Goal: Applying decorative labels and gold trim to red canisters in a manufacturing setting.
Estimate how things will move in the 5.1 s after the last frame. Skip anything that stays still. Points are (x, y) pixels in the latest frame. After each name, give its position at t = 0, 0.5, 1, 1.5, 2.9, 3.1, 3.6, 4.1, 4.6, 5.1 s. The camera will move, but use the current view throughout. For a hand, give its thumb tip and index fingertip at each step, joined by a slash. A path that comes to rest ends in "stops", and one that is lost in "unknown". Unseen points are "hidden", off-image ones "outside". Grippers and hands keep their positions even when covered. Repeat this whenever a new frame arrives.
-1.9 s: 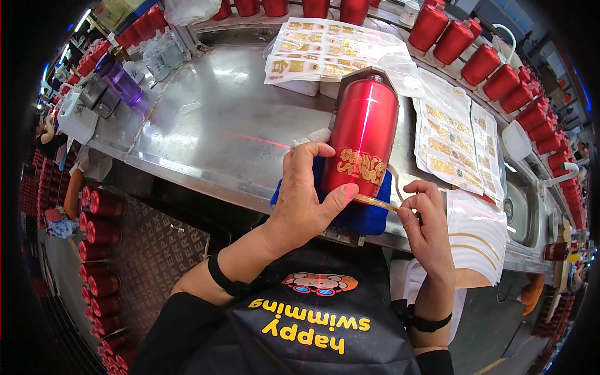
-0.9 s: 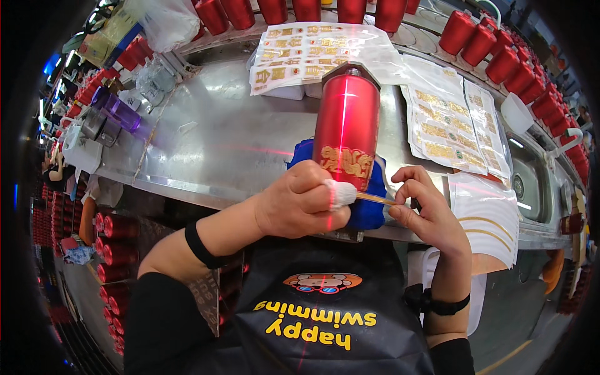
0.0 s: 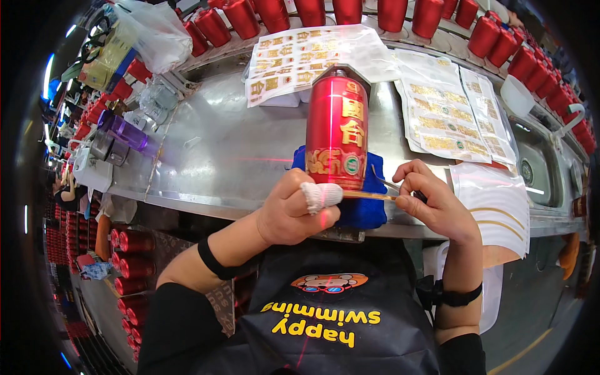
gold trim strip: (366, 195) (362, 195) (359, 196) (360, 196) (360, 199) (361, 197) (356, 196) (355, 196) (352, 197) (349, 199)
left hand: (326, 213)/(333, 216) (325, 214)/(330, 218) (317, 215)/(325, 218) (321, 215)/(331, 214) (322, 214)/(332, 217) (321, 214)/(332, 218) (318, 215)/(329, 216) (326, 210)/(337, 213) (344, 207)/(372, 199) (339, 189)/(324, 149)
right hand: (397, 201)/(409, 201) (393, 199)/(405, 201) (391, 200)/(403, 202) (394, 200)/(407, 203) (383, 201)/(394, 201) (383, 201)/(395, 201) (378, 200)/(389, 200) (373, 198)/(386, 198) (378, 198)/(388, 196) (358, 209)/(371, 201)

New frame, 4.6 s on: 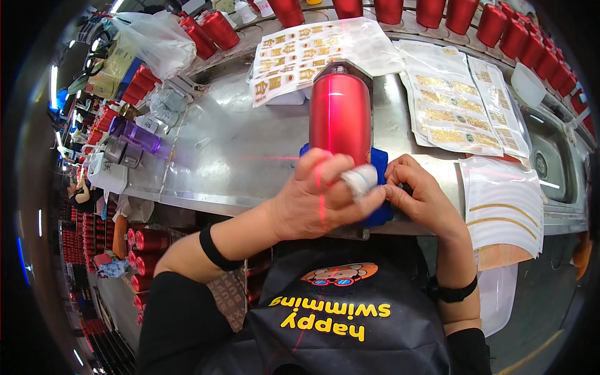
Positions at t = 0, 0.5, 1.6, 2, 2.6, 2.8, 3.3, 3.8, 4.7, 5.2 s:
red canister: (340, 124) (338, 134) (342, 129) (341, 130) (353, 127) (337, 135) (344, 127) (343, 134) (321, 113) (321, 113)
gold trim strip: (355, 194) (352, 195) (338, 191) (344, 189) (353, 186) (334, 191) (336, 185) (340, 193) (332, 166) (332, 166)
dark green squeegee: hidden hidden (380, 189) (358, 192) (381, 189) (371, 193) (372, 188) (407, 147) stops
left hand: (349, 204)/(376, 195) (341, 186)/(325, 146) (324, 206)/(324, 175) (325, 190)/(319, 150) (351, 188)/(337, 135) (339, 196)/(309, 145) (353, 187)/(322, 129) (344, 200)/(310, 147) (389, 259)/(396, 257) (406, 214)/(403, 209)
right hand: (383, 194)/(394, 191) (363, 205)/(375, 197) (375, 180)/(382, 163) (355, 178)/(365, 164) (379, 176)/(386, 169) (370, 179)/(377, 174) (370, 175)/(376, 166) (447, 192)/(461, 172) (442, 194)/(437, 193) (412, 155)/(408, 154)

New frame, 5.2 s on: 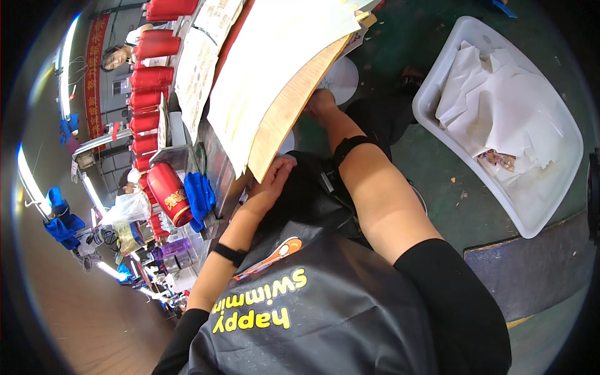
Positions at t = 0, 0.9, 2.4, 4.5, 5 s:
left hand: (290, 167)/(291, 162) (278, 117)/(271, 113) (270, 120)/(267, 119) (292, 130)/(286, 127) (309, 187)/(321, 174)
right hand: (300, 98)/(302, 100) (283, 111)/(294, 102) (290, 104)/(292, 106) (301, 95)/(301, 100) (414, 90)/(378, 84)

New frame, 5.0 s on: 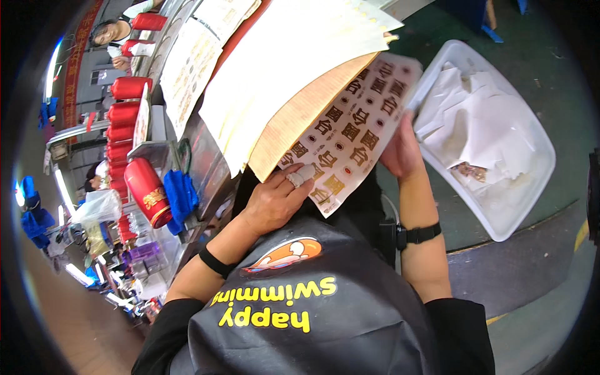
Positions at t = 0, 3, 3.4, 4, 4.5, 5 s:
decal sheet with gold characters: (352, 131) outside outside hidden hidden hidden
stack of gold dragon decal sheets: (187, 73) (187, 69) (190, 69) (198, 65) (198, 65) hidden
left hand: (297, 194)/(310, 182) (180, 96)/(185, 96) (183, 100)/(187, 100) (80, 162)/(86, 111) unknown

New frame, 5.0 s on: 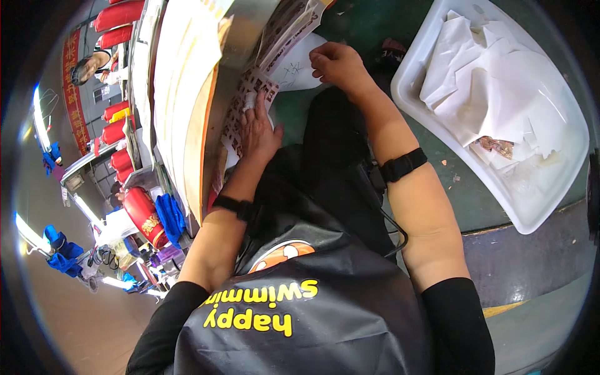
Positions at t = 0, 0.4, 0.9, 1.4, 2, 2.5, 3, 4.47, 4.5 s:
decal sheet with gold dragon bands: hidden hidden hidden hidden (304, 24) (303, 23) (299, 34) (387, 130) (380, 131)
left hand: (274, 121)/(259, 92) (242, 114)/(231, 107) (284, 81)/(269, 66) (279, 67)/(268, 55) (300, 67)/(294, 50) (296, 62)/(293, 52) (259, 55)/(260, 58) (294, 152)/(308, 133) (297, 153)/(307, 133)
right hand: (310, 57)/(310, 57) (289, 35)/(284, 33) (302, 19)/(305, 11) (275, 20)/(281, 27) (310, 48)/(311, 52) (305, 49)/(309, 46) (302, 47)/(304, 43) (431, 118)/(423, 98) (428, 120)/(420, 99)

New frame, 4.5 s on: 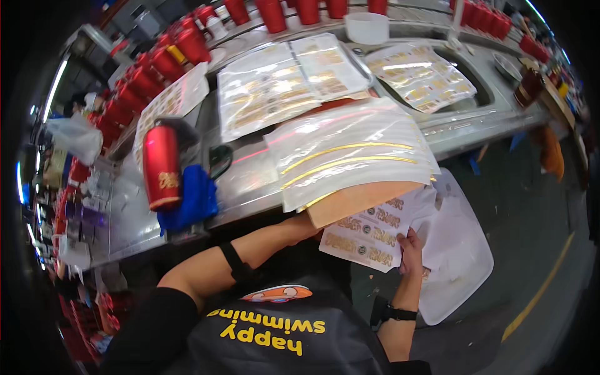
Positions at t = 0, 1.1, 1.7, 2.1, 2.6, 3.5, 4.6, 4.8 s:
gold trim strip: (166, 202) (166, 202) (166, 202) (166, 202) (166, 202) (166, 202) (175, 213) (186, 211)
dark green squeegee: (219, 160) (219, 160) (219, 160) (219, 160) (219, 160) (219, 160) (183, 207) (205, 185)
decal sheet with gold dragon bands: (366, 232) (392, 202) (397, 212) hidden hidden hidden hidden hidden
stack of gold dragon decal sheets: (264, 91) (268, 73) (267, 85) (266, 89) (268, 93) (275, 98) stops
left hand: (339, 219)/(341, 211) (247, 111)/(243, 105) (247, 117)/(242, 112) (247, 112)/(248, 112) (257, 137)/(256, 129) (123, 181)/(118, 155) (170, 231)/(161, 217) (175, 222)/(173, 213)
right hand: (398, 236)/(398, 224) (417, 221)/(416, 213) (415, 189)/(416, 179) (380, 157)/(377, 145) (372, 175)/(366, 161) (228, 228)/(228, 209) (173, 201)/(178, 188) (193, 181)/(201, 168)

